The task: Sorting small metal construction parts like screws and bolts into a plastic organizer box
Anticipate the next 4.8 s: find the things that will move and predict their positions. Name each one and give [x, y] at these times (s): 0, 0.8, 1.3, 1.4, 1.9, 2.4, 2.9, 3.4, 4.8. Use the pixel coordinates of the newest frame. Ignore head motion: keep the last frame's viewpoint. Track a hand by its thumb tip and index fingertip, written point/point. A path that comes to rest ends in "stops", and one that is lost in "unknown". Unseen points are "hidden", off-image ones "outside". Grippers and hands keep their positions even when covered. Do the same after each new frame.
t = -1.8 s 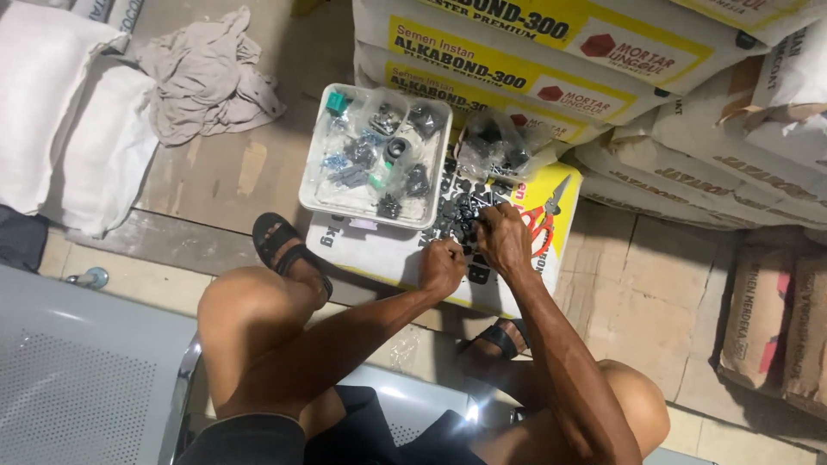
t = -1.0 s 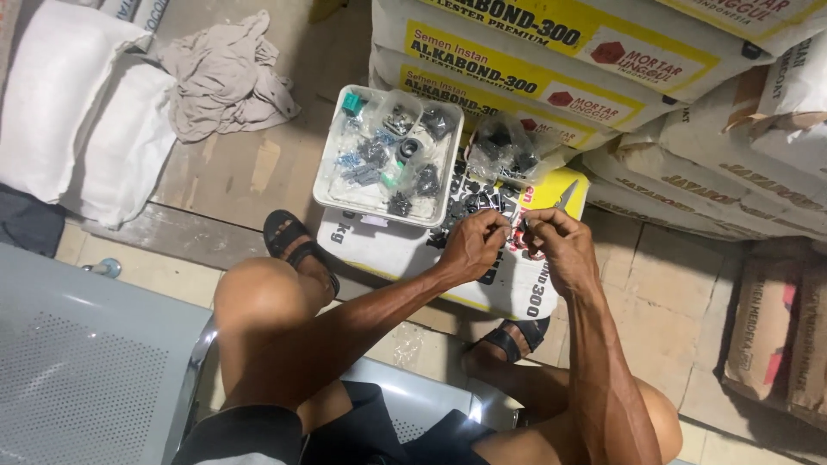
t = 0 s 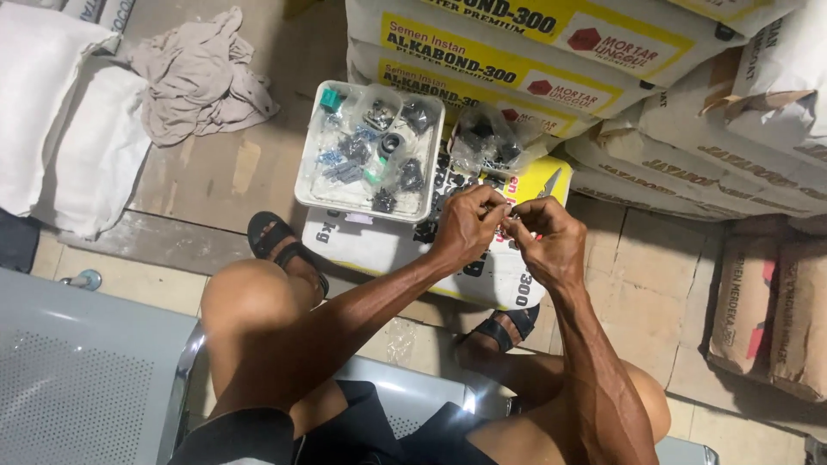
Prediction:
small metal screw: hidden hidden hidden [474, 219] [482, 214] [501, 212] [511, 207] [501, 215] [482, 241]
left hand: [505, 208]/[506, 209] [461, 238]/[466, 237] [462, 251]/[465, 252] [467, 253]/[471, 256] [459, 230]/[462, 231] [484, 216]/[492, 217] [502, 210]/[508, 191] [487, 206]/[491, 207] [476, 247]/[485, 234]
right hand: [510, 221]/[517, 210] [497, 220]/[498, 218] [471, 226]/[471, 221] [474, 229]/[473, 221] [483, 217]/[486, 212] [510, 214]/[509, 207] [517, 214]/[520, 205] [506, 224]/[506, 219] [492, 254]/[489, 242]

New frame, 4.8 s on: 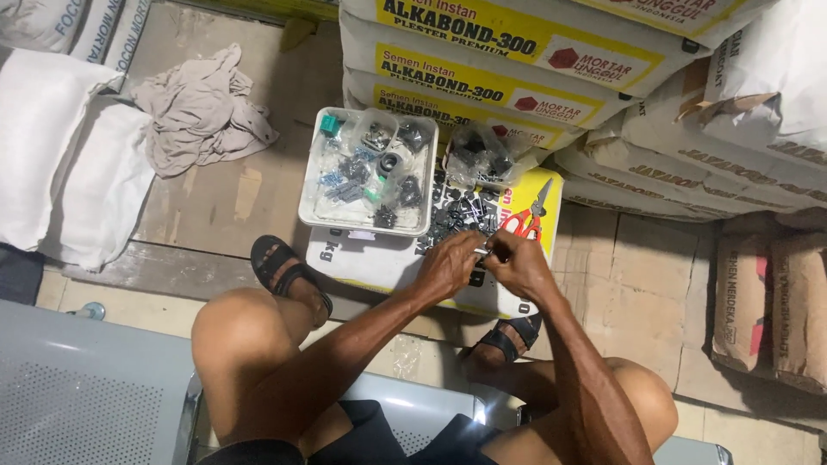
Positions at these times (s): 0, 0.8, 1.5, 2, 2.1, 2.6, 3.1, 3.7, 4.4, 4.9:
small metal screw: [482, 251] [490, 238] [487, 243] [502, 231] hidden hidden hidden hidden hidden hidden
small metal screw: hidden hidden hidden hidden hidden hidden [470, 231] [494, 228] [502, 220] [503, 262]
left hand: [476, 257]/[485, 244] [477, 242]/[477, 248] [479, 244]/[482, 245] [446, 256]/[451, 256] [446, 256]/[450, 255] [446, 256]/[451, 257] [468, 234]/[468, 230] [477, 233]/[483, 233] [490, 218]/[483, 214] [480, 245]/[476, 250]
right hand: [492, 263]/[489, 252] [490, 244]/[487, 240] [491, 262]/[494, 256] [505, 239]/[504, 231] [498, 236]/[495, 228] [464, 238]/[465, 238] [475, 233]/[472, 230] [500, 238]/[495, 224] [507, 225]/[511, 210] [502, 269]/[503, 262]

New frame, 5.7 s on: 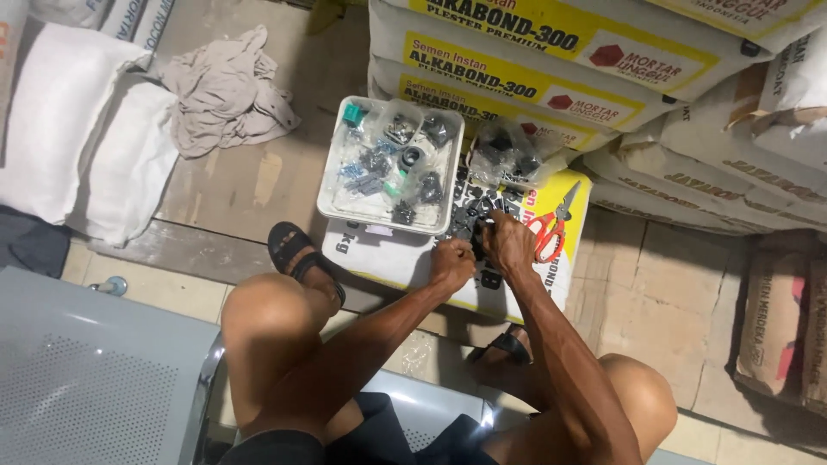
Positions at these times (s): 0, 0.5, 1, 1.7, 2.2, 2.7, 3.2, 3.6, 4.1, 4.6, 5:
small metal screw: [487, 221] [503, 229] [524, 233] [533, 216] [541, 224] [535, 234] [520, 230] [527, 268] hidden hidden hidden
left hand: [469, 256]/[471, 248] [490, 242]/[494, 223] [502, 234]/[506, 235] [507, 221]/[516, 232] [513, 220]/[516, 228] [521, 228]/[525, 242] [517, 228]/[516, 230] [484, 250]/[480, 253] [473, 259]/[474, 253] [466, 268]/[469, 269] [471, 276]/[473, 276]
right hand: [488, 231]/[490, 225] [511, 232]/[511, 231] [530, 238]/[529, 227] [540, 224]/[537, 213] [546, 236]/[546, 220] [539, 244]/[536, 239] [524, 231]/[528, 234] [532, 280]/[540, 272] [500, 237]/[508, 231] [470, 220]/[468, 217] [478, 229]/[476, 218]

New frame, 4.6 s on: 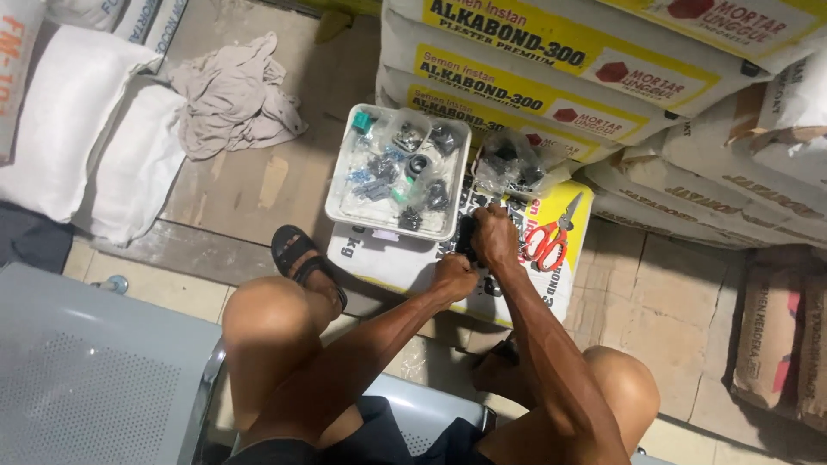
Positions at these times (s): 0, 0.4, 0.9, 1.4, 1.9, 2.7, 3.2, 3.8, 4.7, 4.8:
small metal screw: hidden hidden [504, 238] [514, 242] [515, 257] [523, 282] [520, 234] hidden hidden hidden
left hand: [471, 272]/[474, 273] [478, 280]/[479, 280] [495, 244]/[492, 247] [509, 243]/[511, 241] [508, 259]/[507, 258] [508, 260]/[510, 264] [471, 250]/[479, 242] [476, 258]/[482, 261] stops
right hand: [477, 225]/[475, 222] [485, 233]/[483, 223] [507, 243]/[503, 231] [519, 252]/[517, 244] [516, 270]/[517, 264] [529, 294]/[528, 290] [521, 242]/[517, 236] [505, 212]/[511, 214] [507, 224]/[507, 225] [510, 224]/[509, 227]

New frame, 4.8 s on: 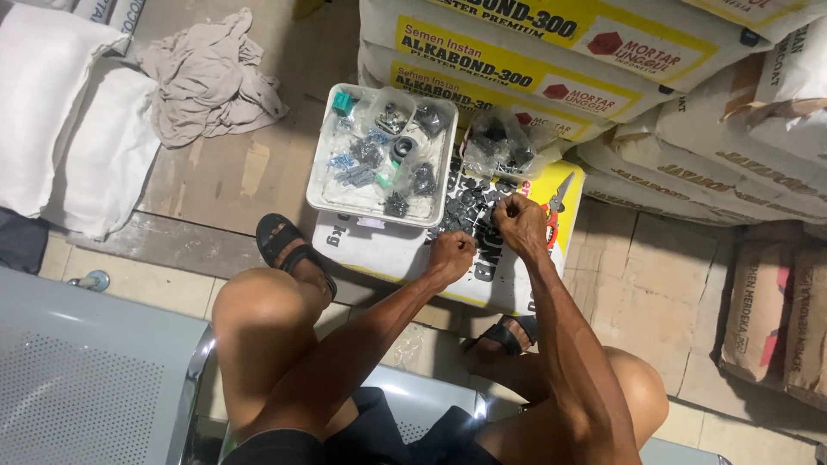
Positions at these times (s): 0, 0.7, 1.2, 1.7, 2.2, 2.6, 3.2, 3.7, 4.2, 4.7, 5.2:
small metal screw: [500, 207] [505, 213] [514, 223] [508, 216] [510, 233] [514, 228] [511, 246] hidden hidden hidden hidden
left hand: [469, 246]/[476, 247] [492, 219]/[492, 222] [497, 217]/[493, 218] [504, 207]/[501, 212] [503, 229]/[502, 226] [513, 234]/[512, 228] [468, 240]/[471, 238] [466, 245]/[472, 245] [472, 247]/[477, 251] [506, 250]/[504, 238] [500, 229]/[500, 235]
right hand: [498, 210]/[498, 214] [511, 212]/[505, 211] [522, 229]/[518, 219] [511, 219]/[509, 216] [514, 242]/[515, 236] [518, 237]/[518, 230] [509, 247]/[507, 234] [520, 227]/[518, 221] [504, 220]/[500, 217] [517, 236]/[511, 227] [525, 239]/[521, 224]

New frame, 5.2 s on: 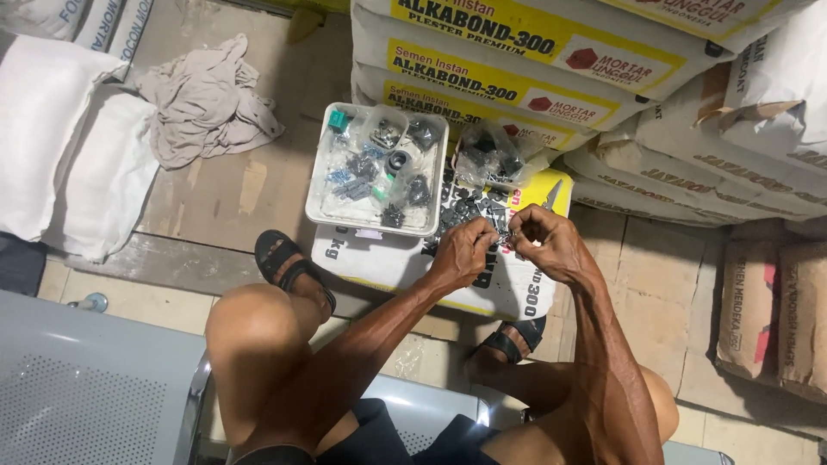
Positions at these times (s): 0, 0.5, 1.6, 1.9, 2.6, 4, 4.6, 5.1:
small metal screw: [507, 234] [504, 236] [523, 262] [511, 237] hidden hidden hidden hidden
left hand: [492, 234]/[493, 240] [497, 237]/[497, 242] [472, 261]/[468, 263] [462, 252]/[465, 259] [469, 258]/[475, 260] [481, 248]/[485, 236] [466, 255]/[473, 253] [494, 217]/[490, 212]
right hand: [517, 242]/[513, 228] [508, 243]/[504, 236] [528, 270]/[524, 261] [521, 237]/[522, 233] [486, 248]/[489, 237] [523, 243]/[526, 232] [478, 215]/[482, 210] [504, 231]/[503, 230]

